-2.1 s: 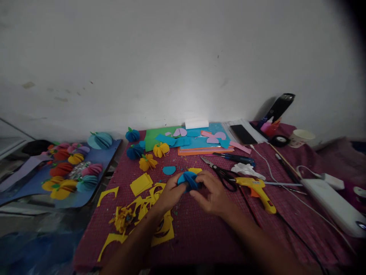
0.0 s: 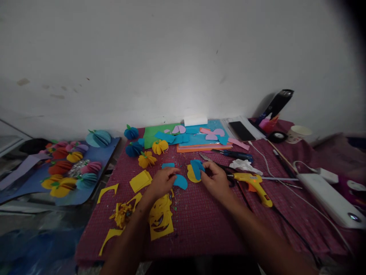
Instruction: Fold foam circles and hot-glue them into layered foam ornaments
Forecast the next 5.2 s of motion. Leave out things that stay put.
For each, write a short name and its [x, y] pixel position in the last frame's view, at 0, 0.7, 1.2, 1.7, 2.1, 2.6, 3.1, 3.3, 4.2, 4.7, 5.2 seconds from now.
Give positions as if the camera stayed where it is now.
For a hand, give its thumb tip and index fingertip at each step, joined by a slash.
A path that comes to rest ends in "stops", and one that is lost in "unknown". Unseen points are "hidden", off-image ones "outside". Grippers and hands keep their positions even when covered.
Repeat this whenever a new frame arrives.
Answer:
layered blue foam ornament: [197, 168] [189, 174] [187, 174] [187, 174] [190, 170] stops
left hand: [176, 175]/[181, 171] [189, 178]/[186, 162] [184, 176]/[184, 161] [185, 176]/[183, 161] [185, 176]/[187, 176] [186, 178]/[186, 178] [182, 174]/[182, 177] [183, 174]/[182, 178] [184, 174]/[182, 173] [184, 175]/[180, 173] [182, 174]/[185, 169]
right hand: [200, 171]/[201, 172] [192, 182]/[190, 175] [190, 185]/[191, 174] [195, 179]/[192, 177] [197, 176]/[196, 178] [196, 178]/[194, 177] [196, 177]/[195, 178] [196, 177]/[194, 179] [196, 178]/[190, 177] [197, 178]/[189, 177] [196, 179]/[187, 178]

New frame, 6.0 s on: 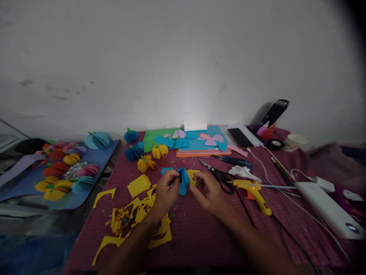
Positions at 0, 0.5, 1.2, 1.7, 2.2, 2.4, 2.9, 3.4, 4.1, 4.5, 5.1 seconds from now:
layered blue foam ornament: [184, 178] [185, 180] [190, 177] [189, 177] [188, 177] [188, 177] [191, 181] [190, 182] [193, 178] [195, 205] [194, 208]
left hand: [179, 178]/[179, 177] [179, 181]/[185, 179] [181, 180]/[185, 178] [183, 181]/[184, 182] [183, 179]/[182, 184] [183, 179]/[182, 183] [183, 185]/[184, 189] [184, 181]/[185, 174] [173, 169]/[172, 167] [164, 172]/[165, 168] [161, 173]/[165, 163]
right hand: [193, 187]/[193, 176] [188, 192]/[191, 176] [196, 180]/[194, 183] [195, 181]/[195, 185] [196, 180]/[194, 185] [195, 181]/[195, 187] [196, 182]/[193, 185] [194, 183]/[190, 185] [195, 183]/[190, 183] [200, 205]/[203, 208] [187, 196]/[184, 185]

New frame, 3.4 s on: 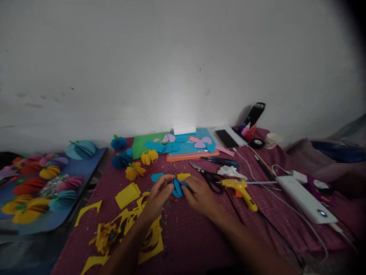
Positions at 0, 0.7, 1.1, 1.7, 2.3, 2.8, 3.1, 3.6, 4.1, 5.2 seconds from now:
layered blue foam ornament: [178, 187] [181, 183] [186, 210] stops
folded blue foam circle: [157, 177] [157, 177] [157, 177] [157, 177] [156, 179] [155, 179] [153, 179] [155, 177] [158, 180] [144, 171]
folded blue foam circle: [175, 194] [175, 194] [175, 194] [175, 194] [152, 199] [156, 192] [160, 188] [165, 186] [160, 186] [135, 174]
left hand: [173, 186]/[174, 179] [162, 175]/[161, 173] [153, 178]/[155, 174] [151, 180]/[155, 170] [153, 181]/[158, 171] [154, 182]/[158, 178] [155, 180]/[155, 182] [159, 178]/[160, 176] [163, 179]/[162, 179] [146, 169]/[146, 171]
right hand: [183, 188]/[180, 189] [184, 187]/[180, 187] [191, 209]/[194, 211] [178, 201]/[174, 191] [173, 192]/[174, 196] [176, 183]/[179, 189] [180, 178]/[181, 189] [180, 183]/[186, 186] [176, 185]/[182, 185] [174, 176]/[177, 183]

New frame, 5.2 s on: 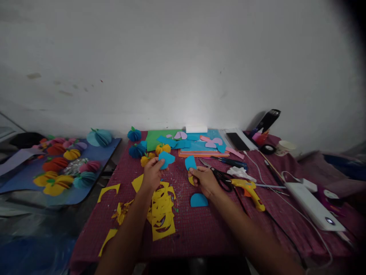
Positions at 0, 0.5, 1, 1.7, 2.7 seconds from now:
folded blue foam circle: [166, 160] [156, 156] [183, 170] [191, 178] [190, 179]
folded blue foam circle: [169, 158] [159, 154] [187, 169] [197, 179] [195, 180]
small blue foam scrap: [190, 163] [173, 156] [170, 160] stops
left hand: [166, 159]/[163, 161] [155, 156]/[153, 159] [182, 169]/[182, 171] [192, 179]/[193, 177] [191, 178]/[186, 182]
right hand: [189, 169]/[191, 176] [175, 161]/[178, 162] [193, 175]/[190, 174] [201, 178]/[198, 181] [212, 178]/[217, 186]

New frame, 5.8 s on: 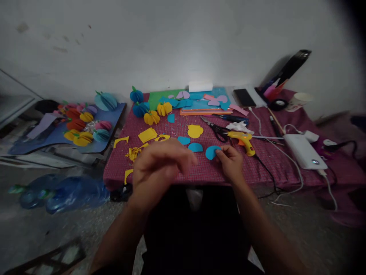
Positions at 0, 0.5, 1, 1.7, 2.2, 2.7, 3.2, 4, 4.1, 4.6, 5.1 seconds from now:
folded blue foam circle: [212, 152] [215, 146] [215, 145] [213, 145] [213, 145] [213, 146] [211, 147] [209, 148] [209, 149] [211, 150] [199, 158]
left hand: [176, 153]/[179, 148] [188, 145]/[192, 147] [195, 149]/[199, 145] [196, 151]/[201, 146] [199, 156]/[203, 149] [189, 145]/[193, 141] [185, 139]/[186, 134] [184, 138]/[182, 135] [184, 137]/[182, 134] [188, 138]/[186, 137] [193, 158]/[198, 152]
right hand: [217, 150]/[219, 153] [219, 147]/[222, 149] [220, 148]/[222, 149] [219, 148]/[217, 149] [219, 148]/[217, 150] [219, 148]/[216, 150] [217, 148]/[216, 150] [215, 150]/[213, 150] [216, 152]/[214, 152] [217, 152]/[216, 150] [214, 158]/[211, 152]

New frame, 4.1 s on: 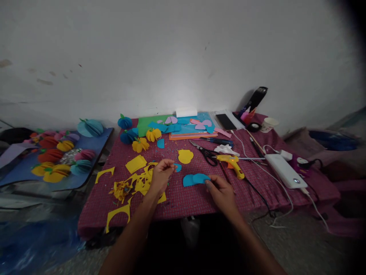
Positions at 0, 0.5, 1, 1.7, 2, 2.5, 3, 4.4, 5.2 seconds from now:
folded blue foam circle: [201, 178] [203, 179] [192, 190] [192, 203] [192, 203] [192, 203] [179, 196] [185, 200] [188, 199]
yellow hot glue gun: [232, 162] [232, 162] [232, 162] [233, 160] [247, 167] [218, 177] [216, 177] [222, 174] [218, 176]
left hand: [175, 167]/[173, 163] [179, 168]/[177, 166] [186, 190]/[190, 183] [187, 203]/[190, 202] [187, 203]/[190, 201] [187, 204]/[191, 201] [176, 197]/[178, 197] [185, 203]/[190, 199] [185, 195]/[187, 190]
right hand: [208, 181]/[206, 180] [210, 181]/[208, 178] [207, 190]/[203, 182] [236, 168]/[236, 167] [239, 177]/[239, 175] [216, 186]/[214, 181] [215, 186]/[213, 185] [220, 179]/[216, 181] [216, 183]/[212, 185]

